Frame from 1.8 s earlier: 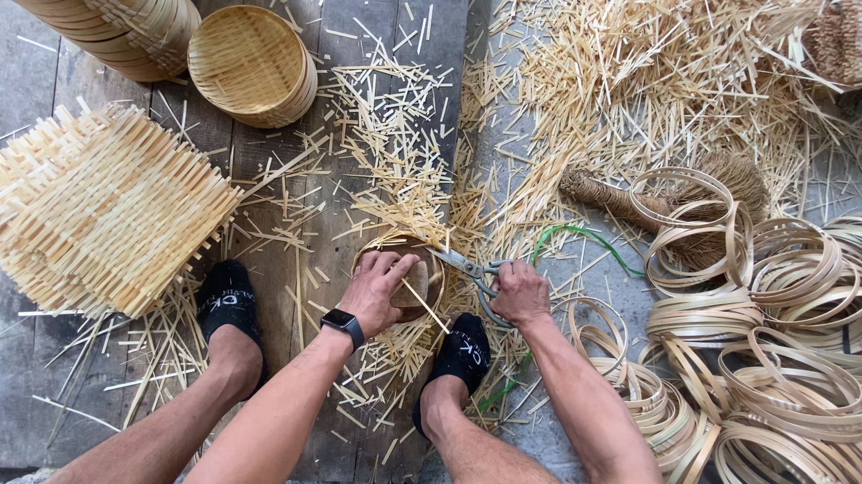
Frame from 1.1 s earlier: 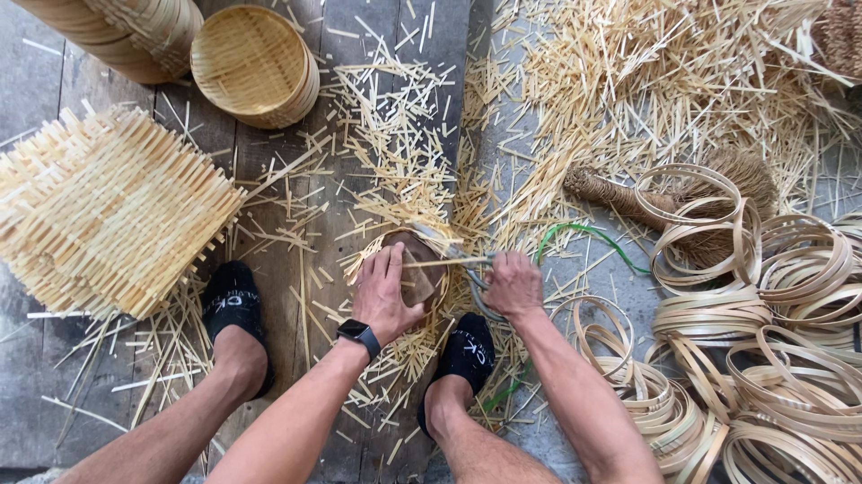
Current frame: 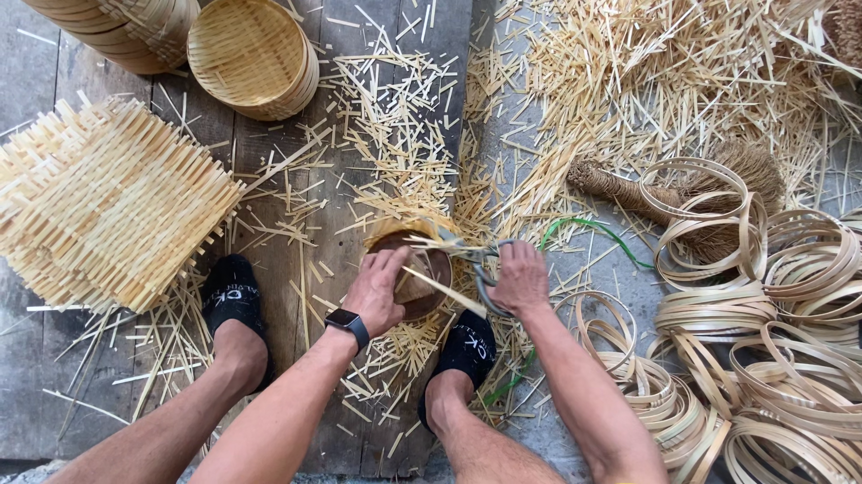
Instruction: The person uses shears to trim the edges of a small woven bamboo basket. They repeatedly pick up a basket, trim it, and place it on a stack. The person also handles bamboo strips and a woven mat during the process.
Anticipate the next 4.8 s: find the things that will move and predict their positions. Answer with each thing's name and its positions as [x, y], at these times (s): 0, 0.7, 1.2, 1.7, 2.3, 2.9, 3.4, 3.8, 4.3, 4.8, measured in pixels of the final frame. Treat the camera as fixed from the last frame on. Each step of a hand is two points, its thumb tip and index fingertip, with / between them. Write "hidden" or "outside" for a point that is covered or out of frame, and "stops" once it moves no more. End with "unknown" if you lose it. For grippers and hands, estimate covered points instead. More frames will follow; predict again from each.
large metal shears: [474, 255] [471, 263] [472, 263] [476, 264] [471, 256] [468, 266] [476, 257] [477, 276] [526, 256] [517, 252]
round wooden mold with block handle: [408, 273] [400, 276] [401, 277] [400, 277] [402, 275] [400, 281] [406, 278] [402, 276] [405, 277] [418, 288]
left hand: [395, 303]/[407, 249] [418, 302]/[377, 237] [417, 307]/[389, 240] [404, 316]/[410, 245] [414, 319]/[405, 246] [398, 327]/[417, 256] [426, 316]/[397, 253] [432, 295]/[377, 248] [384, 222]/[347, 197] [420, 242]/[413, 237]
right hand: [482, 268]/[508, 259] [497, 265]/[502, 267] [500, 266]/[504, 269] [502, 265]/[508, 267] [484, 273]/[501, 258] [501, 266]/[505, 271] [478, 275]/[504, 266] [481, 293]/[508, 285] [519, 290]/[550, 275] [446, 273]/[448, 270]

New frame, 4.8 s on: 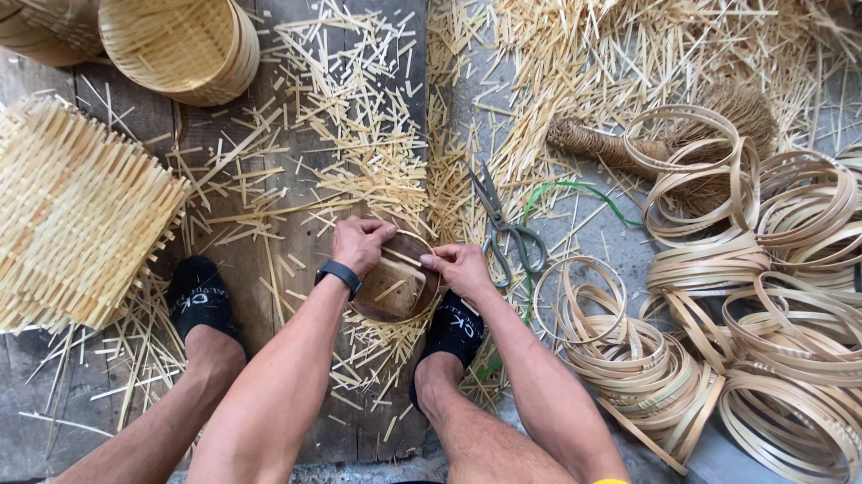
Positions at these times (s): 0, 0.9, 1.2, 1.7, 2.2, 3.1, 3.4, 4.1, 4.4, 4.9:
round wooden mold with block handle: [393, 278] [392, 283] [389, 272] [391, 262] [393, 265] [437, 303] [440, 303] [441, 302] [432, 301] [364, 252]
small round woven bamboo basket: [393, 276] [392, 282] [391, 276] [392, 264] [377, 261] [333, 267] [341, 196] [163, 33] [162, 36] [163, 6]
left hand: [394, 230]/[387, 225] [353, 272]/[346, 268] [346, 272]/[346, 267] [370, 293]/[371, 284] [354, 252]/[354, 229] [393, 266]/[362, 239] [320, 251]/[339, 236] [172, 100]/[193, 84] [168, 101]/[181, 73] [313, 239]/[326, 238]
right hand: [424, 260]/[427, 256] [432, 279]/[432, 279] [433, 284]/[429, 280] [425, 286]/[424, 287] [387, 278]/[422, 250] [461, 315]/[445, 298] [467, 317]/[448, 301] [464, 314]/[455, 300] [449, 314]/[440, 294] [404, 256]/[382, 256]

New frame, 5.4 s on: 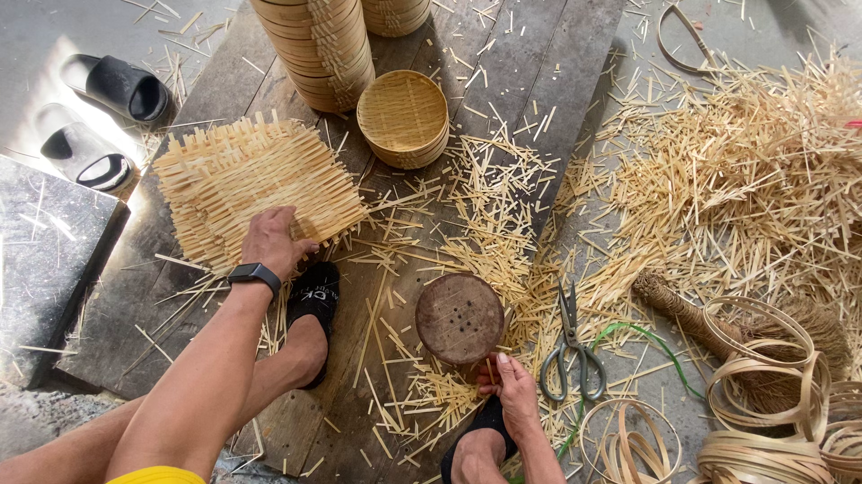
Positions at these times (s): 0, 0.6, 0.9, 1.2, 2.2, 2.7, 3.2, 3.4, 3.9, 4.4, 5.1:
woven bamboo mat piece: [263, 191] [265, 191] [267, 192] [268, 177] [465, 319] [471, 313] [494, 317] stops
thin bamboo hoop: hidden hidden hidden hidden [643, 456] [643, 456] [665, 422] [615, 343] [565, 475] [537, 429] [508, 352]
left hand: [317, 251]/[290, 204] [273, 231]/[247, 226] [240, 236]/[222, 237] [224, 195]/[218, 202] [430, 309]/[420, 298] [442, 305]/[425, 286] [493, 299]/[491, 291] [594, 357]/[611, 346] [556, 333]/[583, 386] [529, 308]/[528, 361] [496, 292]/[482, 309]
right hand: [502, 354]/[486, 356] [503, 357]/[489, 356] [504, 359]/[493, 355] [506, 357]/[495, 354] [505, 345]/[509, 333] [562, 376]/[581, 369] [686, 430]/[684, 421] [612, 415]/[619, 406] [565, 416]/[574, 399] [520, 369]/[525, 355] [574, 328]/[590, 373]

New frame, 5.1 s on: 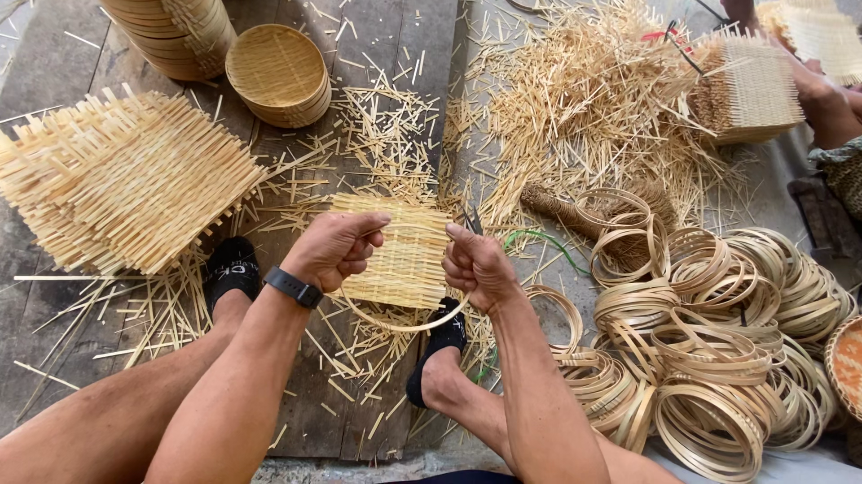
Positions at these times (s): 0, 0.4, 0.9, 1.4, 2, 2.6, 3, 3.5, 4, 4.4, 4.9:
large metal shears: [474, 226] [474, 226] [474, 226] [474, 226] [474, 226] [474, 226] [474, 226] [474, 226] [474, 226] [474, 226] [488, 256]
woven bamboo mat piece: [391, 251] [391, 251] [391, 251] [391, 251] [391, 251] [377, 247] [390, 237] [383, 246] [391, 243] [396, 253] [408, 244]
thin bamboo hoop: [404, 277] [388, 256] [378, 265] [380, 266] [384, 264] [377, 273] [392, 271] [382, 281] [382, 268] hidden hidden
left hand: [381, 215]/[373, 234] [349, 226]/[344, 223] [338, 247]/[335, 241] [342, 252]/[336, 245] [342, 255]/[337, 248] [348, 243]/[341, 237] [383, 223]/[385, 220] [377, 220]/[377, 224] [391, 238]/[388, 217] [353, 300]/[365, 290] [405, 289]/[398, 233]
right hand: [452, 229]/[472, 262] [435, 249]/[439, 245] [420, 258]/[424, 251] [422, 257]/[426, 253] [424, 260]/[428, 255] [380, 281]/[394, 232] [362, 284]/[368, 235] [393, 220]/[399, 243] [486, 212]/[489, 226] [491, 291]/[501, 283] [472, 303]/[476, 296]

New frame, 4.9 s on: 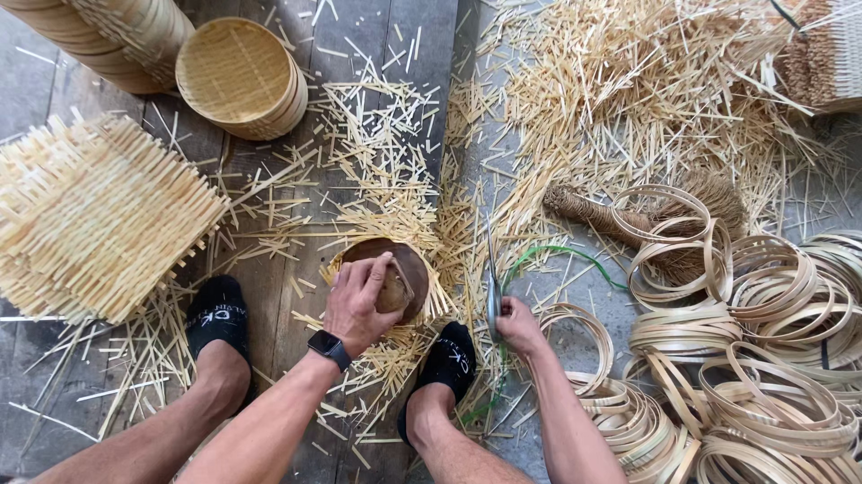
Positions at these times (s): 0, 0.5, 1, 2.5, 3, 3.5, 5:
large metal shears: [493, 285] [446, 283] [452, 282] [444, 275] [442, 279] [442, 276] [513, 254]
round wooden mold with block handle: [385, 281] [384, 285] [386, 289] [387, 294] [385, 291] [384, 297] [394, 307]
woven bamboo mat piece: [382, 284] [383, 286] [384, 289] [386, 294] [385, 291] [384, 297] [394, 304]
left hand: [396, 312]/[385, 253] [415, 305]/[373, 256] [398, 325]/[400, 267] [379, 331]/[414, 275] [401, 324]/[403, 273] [378, 337]/[412, 295] [389, 260]/[378, 255]
right hand: [485, 316]/[491, 305] [461, 300]/[479, 292] [472, 289]/[484, 289] [465, 295]/[479, 280] [465, 295]/[476, 284] [475, 284]/[479, 280] [450, 300]/[451, 293]

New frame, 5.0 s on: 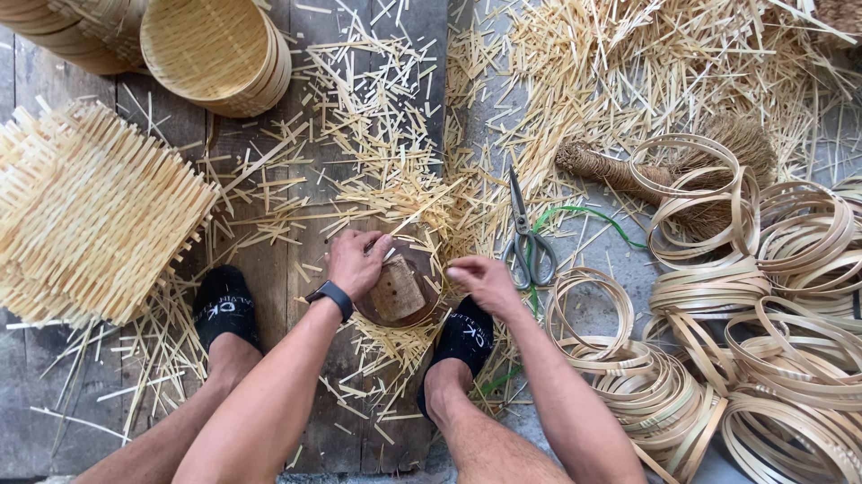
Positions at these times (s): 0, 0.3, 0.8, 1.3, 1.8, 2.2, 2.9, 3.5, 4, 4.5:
round wooden mold with block handle: [397, 286] [397, 284] [397, 284] [397, 289] [394, 263] [403, 272] [447, 296] [438, 313] stops
woven bamboo mat piece: [397, 284] [398, 282] [398, 282] [397, 289] [394, 263] [386, 268] [355, 264] [330, 239] [162, 25] [174, 30]
left hand: [388, 239]/[377, 234] [399, 237]/[389, 231] [345, 243]/[347, 253] [357, 278]/[351, 278] [375, 297]/[381, 295] [367, 282]/[365, 265] [313, 225]/[318, 252] [364, 277]/[365, 251] [182, 97]/[204, 82] [183, 98]/[207, 81]
right hand: [455, 276]/[456, 269] [437, 268]/[442, 273] [520, 217]/[507, 218] [436, 282]/[439, 280] [427, 286]/[426, 291] [421, 293]/[436, 252] [473, 294]/[447, 289] [463, 324]/[448, 307] [465, 323]/[464, 327] [473, 319]/[460, 324]

